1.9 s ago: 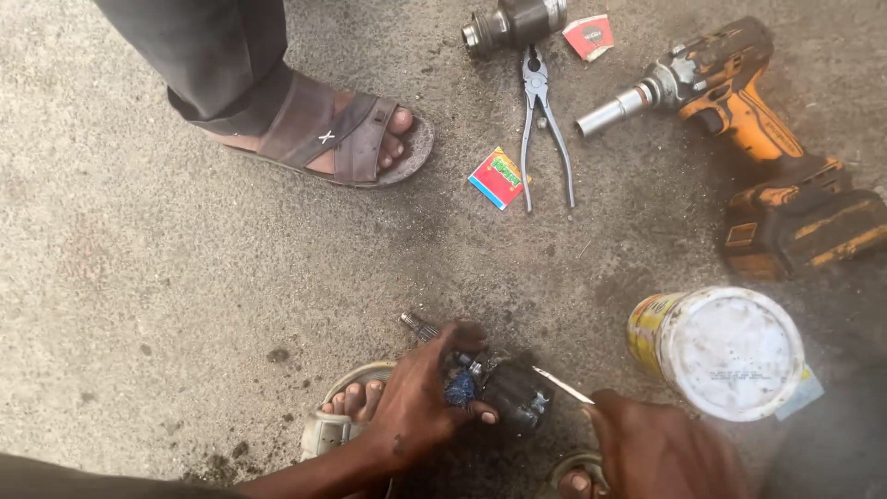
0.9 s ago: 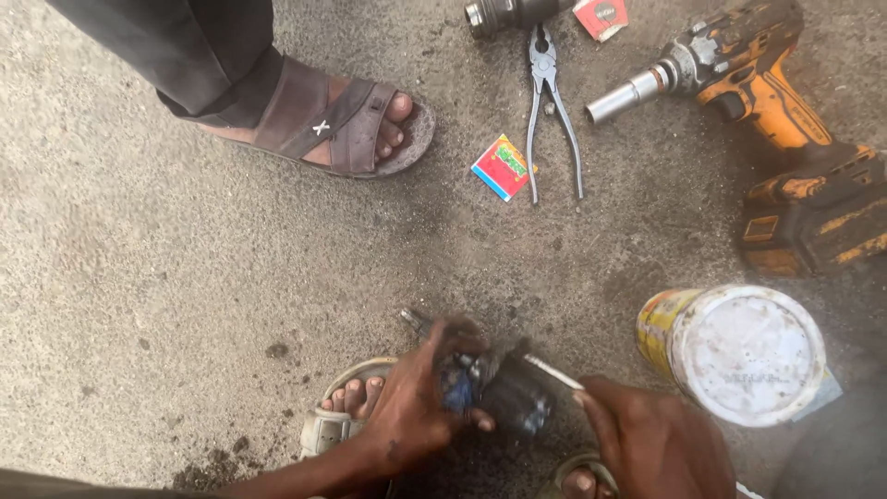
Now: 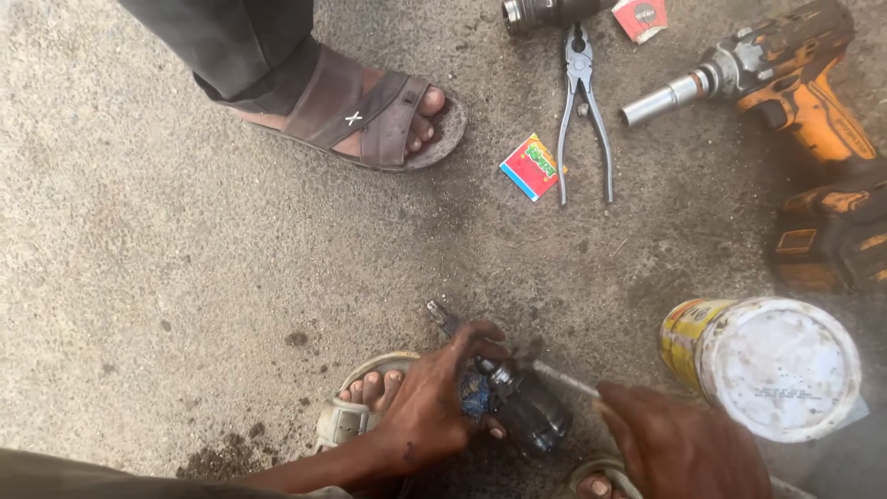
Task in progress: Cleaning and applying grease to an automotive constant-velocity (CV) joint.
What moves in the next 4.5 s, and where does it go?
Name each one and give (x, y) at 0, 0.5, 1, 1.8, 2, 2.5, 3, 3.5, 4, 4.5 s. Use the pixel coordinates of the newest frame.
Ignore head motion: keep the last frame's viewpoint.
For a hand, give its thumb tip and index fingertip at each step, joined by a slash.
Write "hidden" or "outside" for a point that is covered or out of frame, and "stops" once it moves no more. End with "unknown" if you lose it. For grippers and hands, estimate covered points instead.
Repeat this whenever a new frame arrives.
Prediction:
long thin metal scraper: (581, 387) (590, 408) (589, 404) (578, 409) (594, 437) (567, 410) (559, 420) (574, 395) (574, 395) (577, 401)
blue and beige rag: (474, 395) (473, 381) (476, 380) (470, 383) (469, 383) (478, 376) (475, 381) (481, 372) stops
left hand: (504, 425)/(500, 329) (509, 417)/(505, 340) (504, 412)/(515, 346) (497, 429)/(513, 367) (502, 422)/(515, 367) (511, 420)/(522, 350) (504, 423)/(513, 350) (513, 419)/(516, 338) (505, 413)/(512, 344) (503, 422)/(512, 350)
right hand: (603, 415)/(605, 397) (608, 421)/(607, 431) (603, 417)/(612, 467) (597, 431)/(602, 459) (612, 453)/(619, 474) (588, 434)/(578, 427) (580, 456)/(584, 430) (597, 435)/(599, 408) (597, 445)/(605, 399) (588, 470)/(603, 405)

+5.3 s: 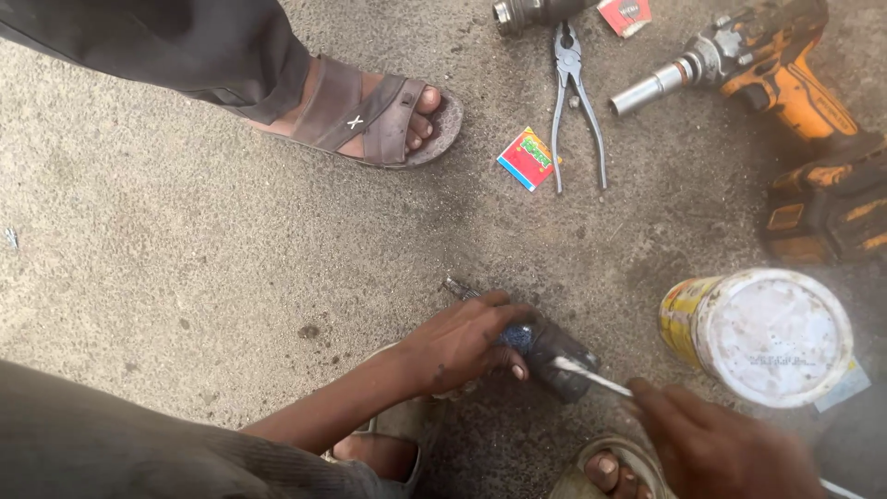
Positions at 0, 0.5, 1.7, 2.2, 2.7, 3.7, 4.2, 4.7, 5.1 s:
greasy CV joint with splined shaft: (549, 353) (549, 357) (542, 367) (542, 367) (542, 367) (532, 375) (537, 369) stops
long thin metal scraper: (610, 385) (604, 358) (596, 351) (640, 349) (648, 340) (619, 341) (641, 339) (637, 346) (629, 430)
blue and beige rag: (516, 338) (516, 334) (511, 298) (462, 250) (407, 261) stops
left hand: (527, 373)/(534, 315) (525, 364)/(531, 306) (554, 322)/(527, 245) (491, 262)/(477, 253) (491, 227)/(541, 238) (506, 388)/(507, 353) (516, 263)/(526, 254) (538, 345)/(540, 341) (507, 391)/(546, 314)
right hand: (641, 426)/(634, 391) (626, 388)/(628, 358) (605, 385)/(622, 360) (650, 383)/(663, 365) (666, 384)/(664, 363) (636, 368)/(634, 372) (652, 360)/(648, 380) (653, 371)/(649, 386) (640, 456)/(640, 447)

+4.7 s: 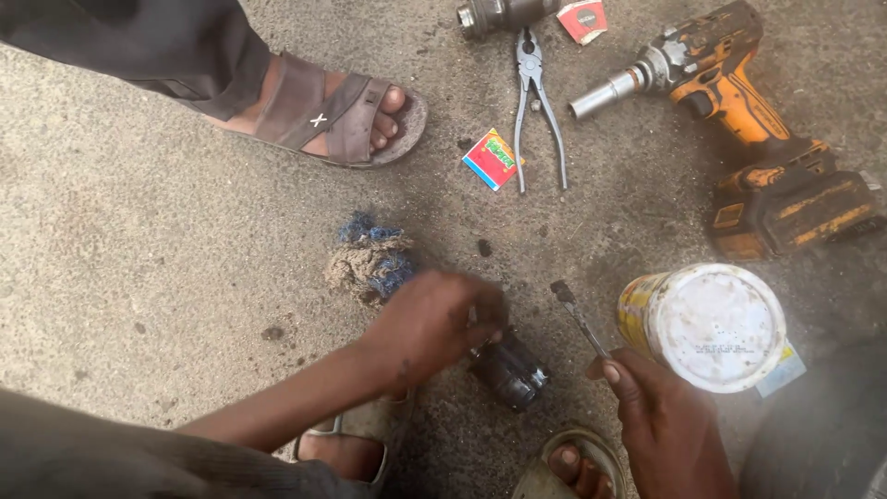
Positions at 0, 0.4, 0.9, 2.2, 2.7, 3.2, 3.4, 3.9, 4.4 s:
greasy CV joint with splined shaft: (502, 366) (497, 363) (496, 366) (514, 355) (521, 357) (520, 356) (516, 354) (513, 359) (511, 363)
long thin metal scraper: (590, 337) (587, 420) (575, 416) (590, 424) (584, 413) (585, 390) (561, 384) (566, 374) (589, 391)
left hand: (495, 337)/(498, 333) (467, 384)/(504, 308) (484, 268)/(497, 260) (458, 327)/(447, 335) (438, 340)/(453, 349) (457, 356)/(445, 358) (456, 354)/(448, 353) (439, 352)/(441, 362) (442, 358)/(438, 366)
right hand: (604, 360)/(602, 375) (597, 443)/(598, 436) (591, 449)/(595, 442) (606, 454)/(612, 422) (612, 464)/(607, 419) (618, 423)/(609, 394) (598, 417)/(595, 395) (594, 404)/(593, 381) (616, 429)/(608, 407)

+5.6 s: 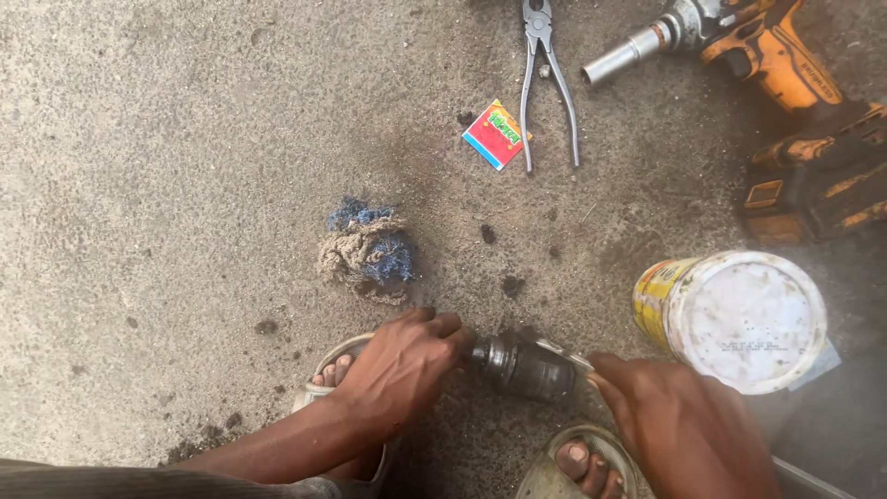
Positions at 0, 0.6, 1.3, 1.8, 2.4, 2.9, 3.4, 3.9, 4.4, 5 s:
greasy CV joint with splined shaft: (518, 366) (515, 375) (513, 379) (515, 378) (515, 372) (516, 377) (512, 378) (513, 383) (511, 379) (506, 379)
long thin metal scraper: (579, 362) (600, 383) (573, 390) (583, 394) (597, 387) (586, 378) (596, 393) (585, 401) (606, 396) (578, 397)
right hand: (599, 390)/(598, 366) (624, 401)/(623, 380) (603, 419)/(592, 391) (621, 428)/(612, 396) (623, 414)/(618, 388) (643, 397)/(618, 378) (648, 413)/(632, 409) (610, 443)/(615, 400) (652, 421)/(629, 405) (623, 419)/(609, 402)

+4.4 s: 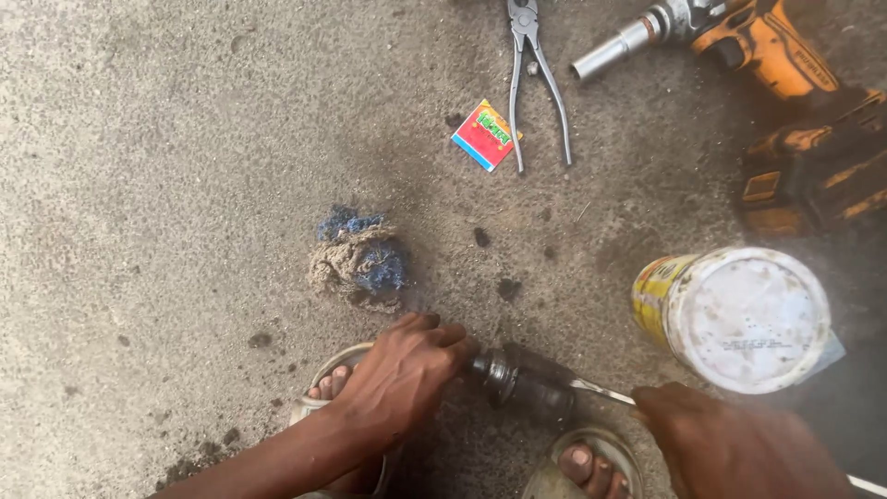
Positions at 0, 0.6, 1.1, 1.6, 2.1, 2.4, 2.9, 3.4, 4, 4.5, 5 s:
long thin metal scraper: (615, 396) (587, 398) (642, 422) (581, 398) (594, 359) (565, 347) (555, 338) (565, 312) (588, 316) (600, 317) (637, 302)
left hand: (430, 358)/(467, 345) (445, 354)/(474, 344) (438, 363)/(460, 356) (424, 359)/(452, 355) (431, 366)/(454, 355) (471, 381)/(471, 298) (515, 307)/(506, 245) (486, 260)/(480, 214) (480, 245)/(479, 208) (480, 230)/(478, 230) (444, 243)/(484, 238)
right hand: (664, 420)/(640, 404) (634, 420)/(619, 402) (667, 441)/(660, 420) (616, 427)/(610, 406) (612, 384)/(611, 367) (576, 369)/(582, 349) (557, 365)/(565, 352) (572, 339)/(582, 328) (592, 344)/(603, 334) (604, 342)/(612, 338) (638, 329)/(624, 333)

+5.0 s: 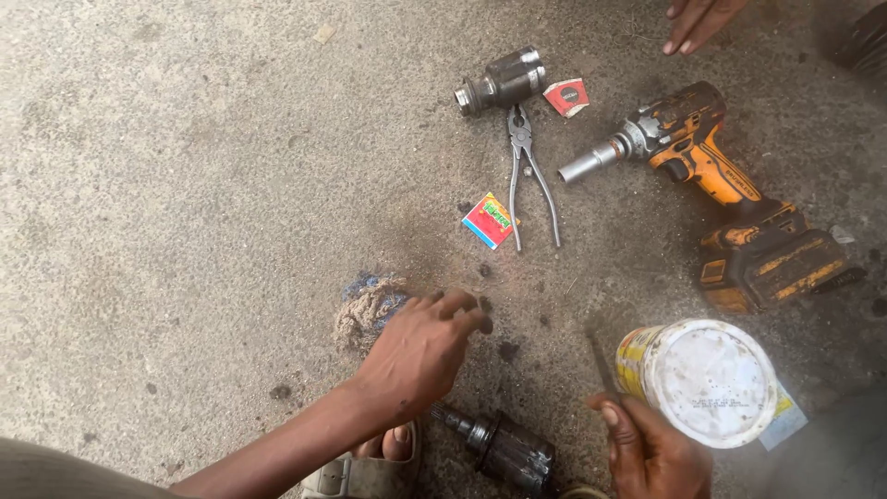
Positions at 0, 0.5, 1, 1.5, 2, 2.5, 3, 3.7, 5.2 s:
greasy CV joint with splined shaft: (499, 445) (500, 438) (513, 374) (519, 370) (515, 359) (506, 365) (498, 365) (508, 368) (513, 367)
long thin metal scraper: (607, 377) (615, 377) (610, 418) (586, 400) (560, 392) (565, 387) (541, 399) (594, 347) (591, 421)
left hand: (447, 321)/(479, 319) (463, 422)/(468, 406) (481, 387)/(470, 388) (485, 383)/(476, 406) (478, 374)/(483, 405) (469, 380)/(481, 417) (464, 378)/(476, 418) (514, 318)/(505, 273) (478, 390)/(484, 332)
right hand: (608, 400)/(599, 405) (618, 400)/(607, 408) (624, 448)/(610, 450) (608, 427)/(596, 456) (579, 407)/(577, 439) (581, 406)/(573, 430) (557, 416)/(558, 450) (600, 378)/(587, 404) (600, 444)/(593, 481)

